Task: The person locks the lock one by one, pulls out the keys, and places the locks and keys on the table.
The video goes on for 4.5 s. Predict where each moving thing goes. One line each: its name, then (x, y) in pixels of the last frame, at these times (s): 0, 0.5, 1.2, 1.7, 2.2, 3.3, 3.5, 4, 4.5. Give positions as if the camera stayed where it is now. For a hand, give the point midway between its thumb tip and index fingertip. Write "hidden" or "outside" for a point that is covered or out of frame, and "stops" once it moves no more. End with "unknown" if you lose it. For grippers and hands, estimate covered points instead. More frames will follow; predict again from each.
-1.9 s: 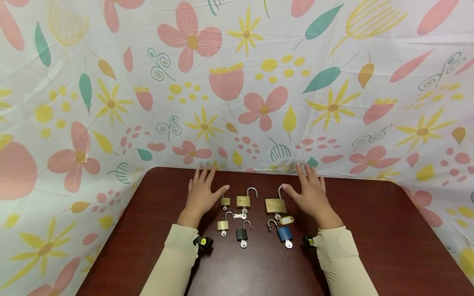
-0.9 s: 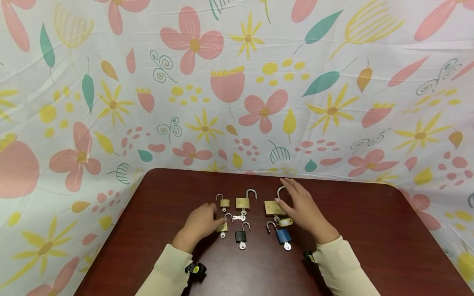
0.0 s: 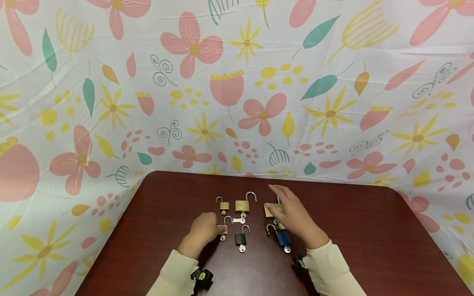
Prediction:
small shiny brass padlock: (224, 229) (224, 228) (228, 223) (236, 220) (240, 219) (244, 217) (245, 218) stops
small silver key: (222, 238) (222, 236) (224, 232) (233, 228) (238, 228) (240, 227) (240, 228) (243, 228) (244, 227)
left hand: (229, 231) (230, 229) (238, 223) (247, 218) (250, 219) (252, 219) (253, 219) (257, 220) (258, 218)
right hand: (275, 195) (270, 198) (259, 211) (257, 204) (256, 206) (259, 206) (259, 206) (260, 204) (259, 202)

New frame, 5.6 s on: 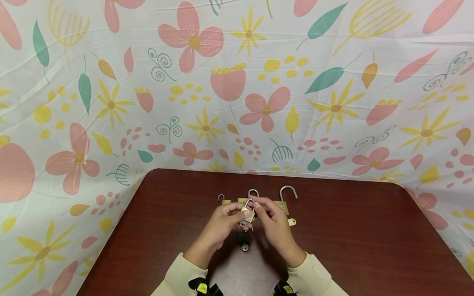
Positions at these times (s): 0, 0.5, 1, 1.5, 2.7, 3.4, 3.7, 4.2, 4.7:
small shiny brass padlock: (248, 213) (248, 213) (248, 212) (242, 203) (242, 205) (242, 205) (241, 205) (238, 203) (238, 202)
small silver key: (244, 224) (244, 223) (245, 222) (249, 211) stops
left hand: (258, 213) (258, 212) (256, 211) (249, 204) (248, 205) (249, 205) (249, 205) (247, 204) (245, 202)
right hand: (260, 201) (259, 202) (261, 200) (258, 207) stops

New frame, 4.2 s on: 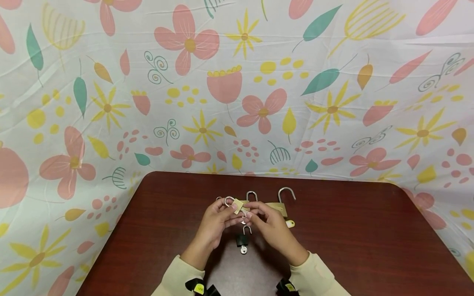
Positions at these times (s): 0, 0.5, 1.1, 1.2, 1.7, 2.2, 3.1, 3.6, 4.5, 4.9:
small shiny brass padlock: (236, 205) (235, 204) (225, 199) (225, 199) (218, 197) (213, 197) (207, 204) stops
small silver key: (246, 213) (246, 213) (254, 203) (256, 201) (268, 196) (286, 190) (302, 198) (303, 208) stops
left hand: (244, 206) (243, 204) (234, 199) (233, 198) (227, 195) (220, 195) (214, 201) stops
right hand: (252, 211) (252, 211) (262, 204) (264, 203) (277, 196) (295, 189) (310, 197) (312, 207) stops

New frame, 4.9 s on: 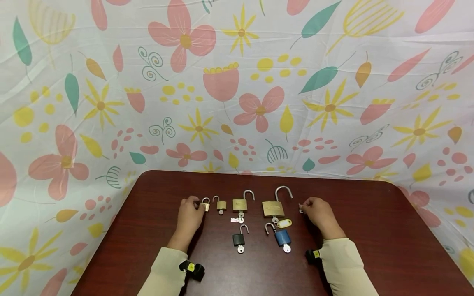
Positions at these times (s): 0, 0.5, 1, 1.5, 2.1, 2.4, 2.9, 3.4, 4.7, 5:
tiny brass padlock: (221, 205) (221, 205) (222, 205) (222, 204) (223, 205) (223, 204) (229, 199) (240, 201) (255, 210) (254, 209)
tiny silver key: (221, 212) (221, 212) (221, 212) hidden hidden hidden hidden (239, 211) hidden hidden
left hand: (209, 203) (222, 200) (228, 205) (230, 205) (231, 204) (232, 203) (238, 199) (251, 199) (265, 213) (265, 212)
right hand: (311, 209) (311, 208) (311, 209) (311, 209) (311, 207) (312, 204) (307, 198) (285, 194) (266, 199) (266, 199)

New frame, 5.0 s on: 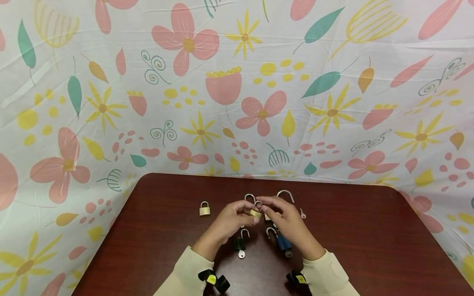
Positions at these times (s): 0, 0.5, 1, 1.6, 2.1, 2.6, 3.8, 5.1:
tiny brass padlock: (256, 213) (255, 213) (254, 211) (255, 211) (250, 205) (250, 202) (250, 202) (246, 200)
tiny silver key: hidden (251, 223) (249, 221) (250, 222) (250, 216) (254, 211) stops
left hand: (266, 216) (266, 212) (265, 210) (264, 209) (259, 204) (257, 203) (256, 202) (254, 199)
right hand: (267, 203) (268, 201) (267, 202) (267, 201) (264, 207) stops

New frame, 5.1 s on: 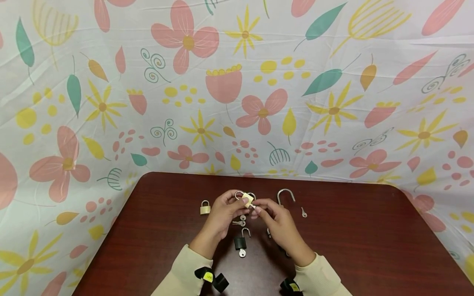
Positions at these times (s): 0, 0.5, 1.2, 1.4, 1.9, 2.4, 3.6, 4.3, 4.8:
tiny brass padlock: (247, 199) (240, 196) (223, 188) (216, 187) (204, 191) (198, 196) (192, 203) stops
tiny silver key: (254, 207) (258, 201) (279, 196) (285, 193) (299, 191) (305, 197) (308, 210) stops
left hand: (254, 198) (247, 194) (232, 186) (226, 184) (214, 187) (206, 192) (201, 203) stops
right hand: (261, 207) (267, 203) (287, 194) (293, 192) (307, 191) (315, 196) (318, 210) (319, 210) (318, 205)

